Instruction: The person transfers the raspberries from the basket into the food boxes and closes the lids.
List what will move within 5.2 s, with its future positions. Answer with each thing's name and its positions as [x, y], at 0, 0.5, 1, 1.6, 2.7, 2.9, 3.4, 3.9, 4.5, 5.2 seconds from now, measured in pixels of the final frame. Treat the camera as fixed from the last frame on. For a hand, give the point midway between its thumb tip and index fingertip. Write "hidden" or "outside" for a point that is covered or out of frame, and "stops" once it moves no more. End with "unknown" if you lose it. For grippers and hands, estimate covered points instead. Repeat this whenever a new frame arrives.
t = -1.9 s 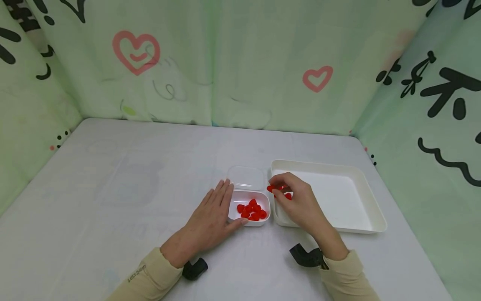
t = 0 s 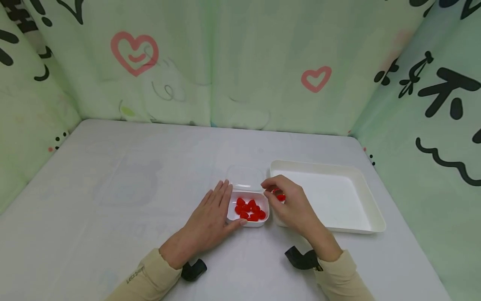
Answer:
red raspberry: [293, 203] [293, 203] [293, 203] [293, 203] [294, 198] [294, 192] [287, 188] [281, 187] [266, 194] [251, 212]
right hand: [270, 190] [286, 184] [296, 183] [296, 190] [298, 191] [298, 188] [291, 184] [285, 184] [270, 191] [265, 195]

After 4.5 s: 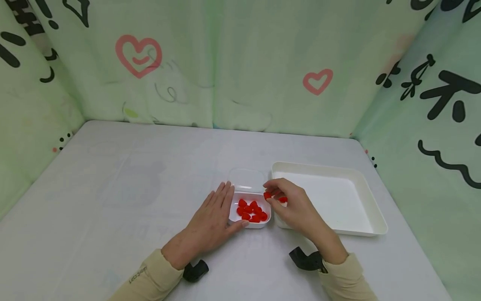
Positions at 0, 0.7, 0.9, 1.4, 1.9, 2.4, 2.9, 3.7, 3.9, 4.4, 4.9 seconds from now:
red raspberry: [268, 196] [252, 214] stops
red raspberry: [287, 189] [287, 189] [287, 189] [287, 189] [287, 189] [287, 189] [288, 191] [293, 186] [291, 184] [284, 188] [275, 193]
right hand: [272, 193] [267, 196] [272, 193] [282, 187] [294, 183] [294, 185] [295, 187] [296, 185] [294, 184] [287, 185] [279, 189]

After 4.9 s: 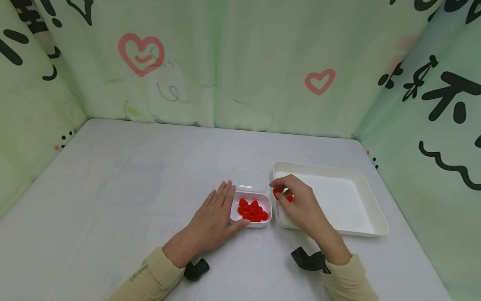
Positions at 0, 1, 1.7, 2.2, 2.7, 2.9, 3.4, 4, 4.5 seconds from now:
red raspberry: [277, 192] [262, 206] stops
right hand: [280, 189] [272, 196] [287, 187] [293, 186] [294, 189] stops

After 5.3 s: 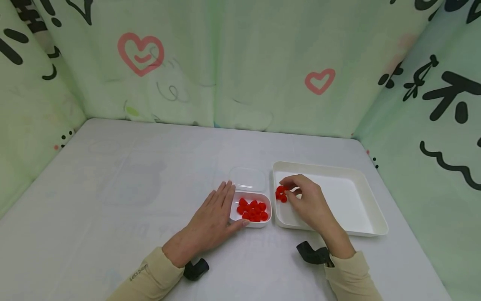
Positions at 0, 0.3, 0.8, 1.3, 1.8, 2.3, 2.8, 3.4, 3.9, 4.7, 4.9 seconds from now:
red raspberry: [286, 188] [282, 188] [272, 195] [266, 210] stops
right hand: [289, 186] [285, 187] [277, 191] [270, 198] [280, 190] [289, 187] [290, 188] [287, 192] [286, 194] [289, 190] [288, 189]

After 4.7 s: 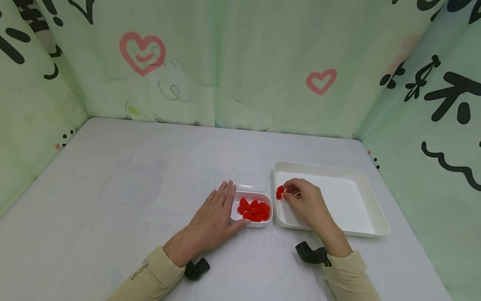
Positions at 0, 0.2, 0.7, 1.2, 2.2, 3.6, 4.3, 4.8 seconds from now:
red raspberry: [285, 194] [282, 192] [272, 195] [260, 201] [250, 199] stops
right hand: [290, 190] [288, 189] [276, 192] [267, 197] [285, 187] [287, 190] [290, 187] [286, 185]

